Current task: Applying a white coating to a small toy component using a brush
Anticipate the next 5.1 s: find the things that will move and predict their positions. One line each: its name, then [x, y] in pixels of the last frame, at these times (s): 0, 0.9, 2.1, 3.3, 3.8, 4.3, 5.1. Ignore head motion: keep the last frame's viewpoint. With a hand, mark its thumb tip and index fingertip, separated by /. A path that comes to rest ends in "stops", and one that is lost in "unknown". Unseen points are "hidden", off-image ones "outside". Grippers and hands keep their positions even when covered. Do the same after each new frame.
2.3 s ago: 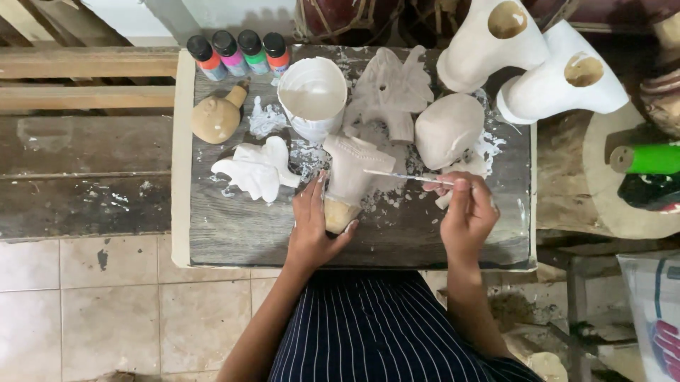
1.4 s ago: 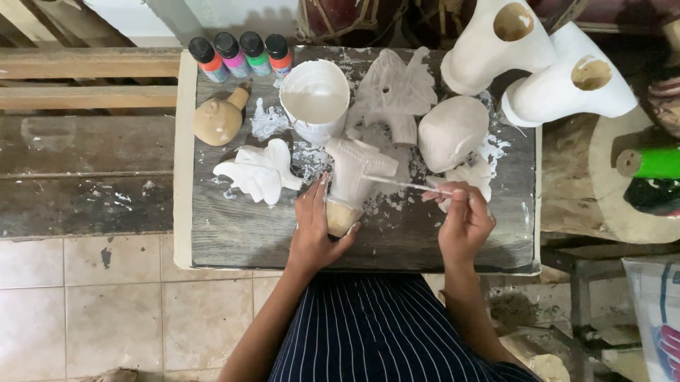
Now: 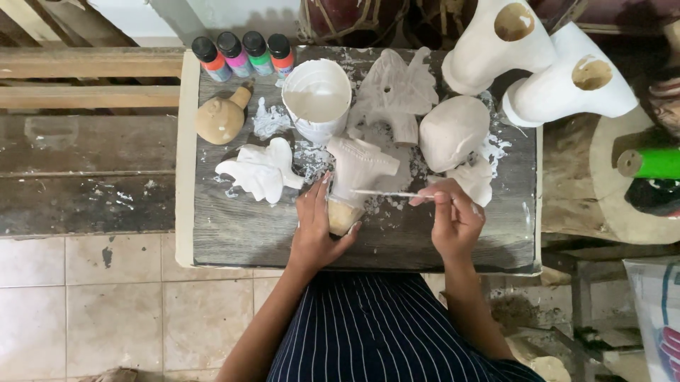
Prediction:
thin white paintbrush: [397, 194] [418, 182] [407, 196] [315, 106] [436, 153] [418, 177] [428, 177]
right hand: [441, 191]/[424, 195] [464, 190]/[444, 194] [457, 195]/[437, 200] [307, 93]/[316, 99] [499, 143]/[479, 146] [467, 174]/[449, 178] [481, 184]/[461, 185]

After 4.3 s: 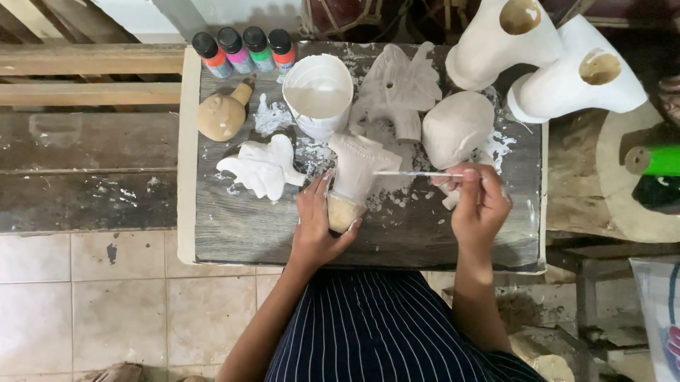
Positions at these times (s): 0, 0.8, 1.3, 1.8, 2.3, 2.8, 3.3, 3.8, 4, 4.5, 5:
thin white paintbrush: [421, 174] [431, 174] [410, 196] [432, 181] [411, 200] [430, 173] [429, 169] [437, 168] [435, 180] [442, 172] [440, 179]
right hand: [471, 171]/[453, 176] [485, 182]/[465, 182] [448, 188]/[433, 195] [482, 189]/[463, 188] [449, 195]/[433, 200] [482, 182]/[464, 184] [477, 174]/[457, 178] [489, 173]/[468, 175] [484, 180]/[466, 186] [498, 181]/[477, 186] [496, 182]/[477, 186]

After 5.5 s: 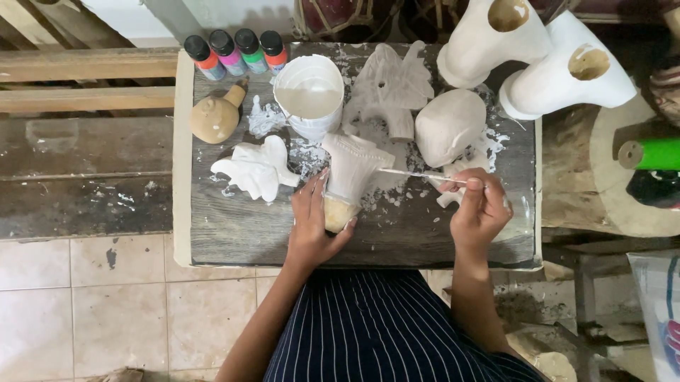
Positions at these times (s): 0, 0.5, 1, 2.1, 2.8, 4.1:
thin white paintbrush: [425, 175] [427, 168] [428, 161] [446, 157] [430, 176] [313, 102]
right hand: [475, 179]/[457, 183] [481, 175]/[460, 177] [482, 168]/[459, 170] [500, 171]/[479, 173] [480, 174]/[463, 184] [324, 85]/[322, 92]

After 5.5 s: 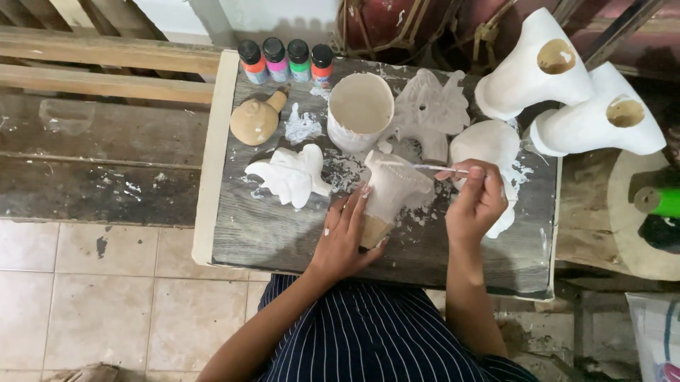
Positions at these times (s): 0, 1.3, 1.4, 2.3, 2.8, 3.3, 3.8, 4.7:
thin white paintbrush: [427, 167] [432, 177] [418, 179] [431, 175] [429, 175] [417, 179] [410, 177] [436, 159]
right hand: [478, 168]/[457, 173] [466, 174]/[445, 180] [462, 178]/[443, 183] [483, 182]/[461, 183] [476, 183]/[455, 184] [462, 189]/[442, 187] [452, 182]/[435, 184] [490, 172]/[469, 173]

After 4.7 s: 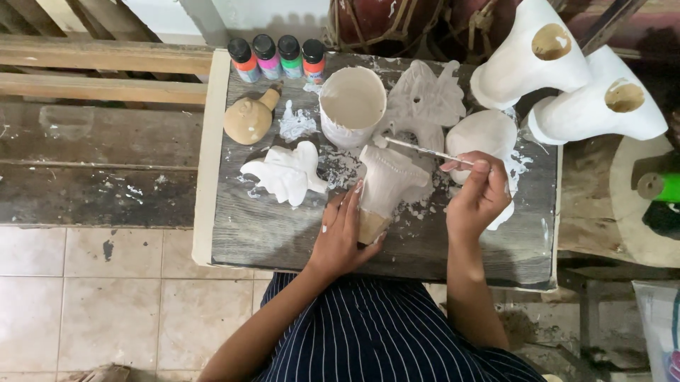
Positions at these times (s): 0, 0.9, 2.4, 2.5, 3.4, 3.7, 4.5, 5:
thin white paintbrush: [430, 152] [438, 164] [419, 167] [414, 162] [441, 175] [446, 182] [460, 187] [442, 196]
right hand: [485, 164]/[464, 165] [497, 172]/[473, 175] [472, 171]/[451, 175] [469, 164]/[448, 169] [496, 179]/[472, 180] [500, 186]/[476, 189] [518, 201]/[498, 200] [496, 196]/[473, 201]

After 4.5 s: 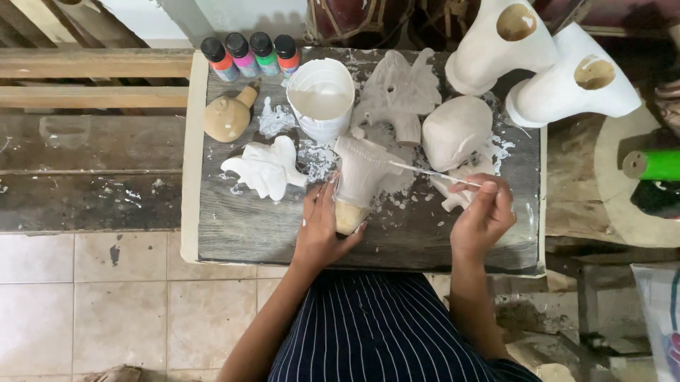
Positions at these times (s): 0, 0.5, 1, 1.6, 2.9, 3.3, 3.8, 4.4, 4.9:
thin white paintbrush: [437, 174] [418, 183] [429, 169] [415, 176] [388, 157] [467, 142] [501, 162] [526, 175] [518, 178]
small white-coated wooden puppet torso: [358, 183] [360, 183] [360, 182] [359, 182] [360, 182] [362, 182] [363, 191] [380, 196] [381, 187]
left hand: [365, 222]/[335, 180] [367, 223]/[336, 180] [366, 223]/[337, 180] [365, 224]/[334, 183] [368, 220]/[334, 180] [369, 220]/[333, 180] [367, 239]/[332, 195] [348, 237]/[371, 234] [356, 220]/[387, 211]
right hand: [494, 184]/[474, 185] [470, 181]/[449, 187] [480, 180]/[461, 179] [466, 178]/[446, 180] [427, 158]/[413, 163] [524, 168]/[501, 165] [557, 190]/[534, 184] [599, 205]/[568, 198] [586, 205]/[557, 198]

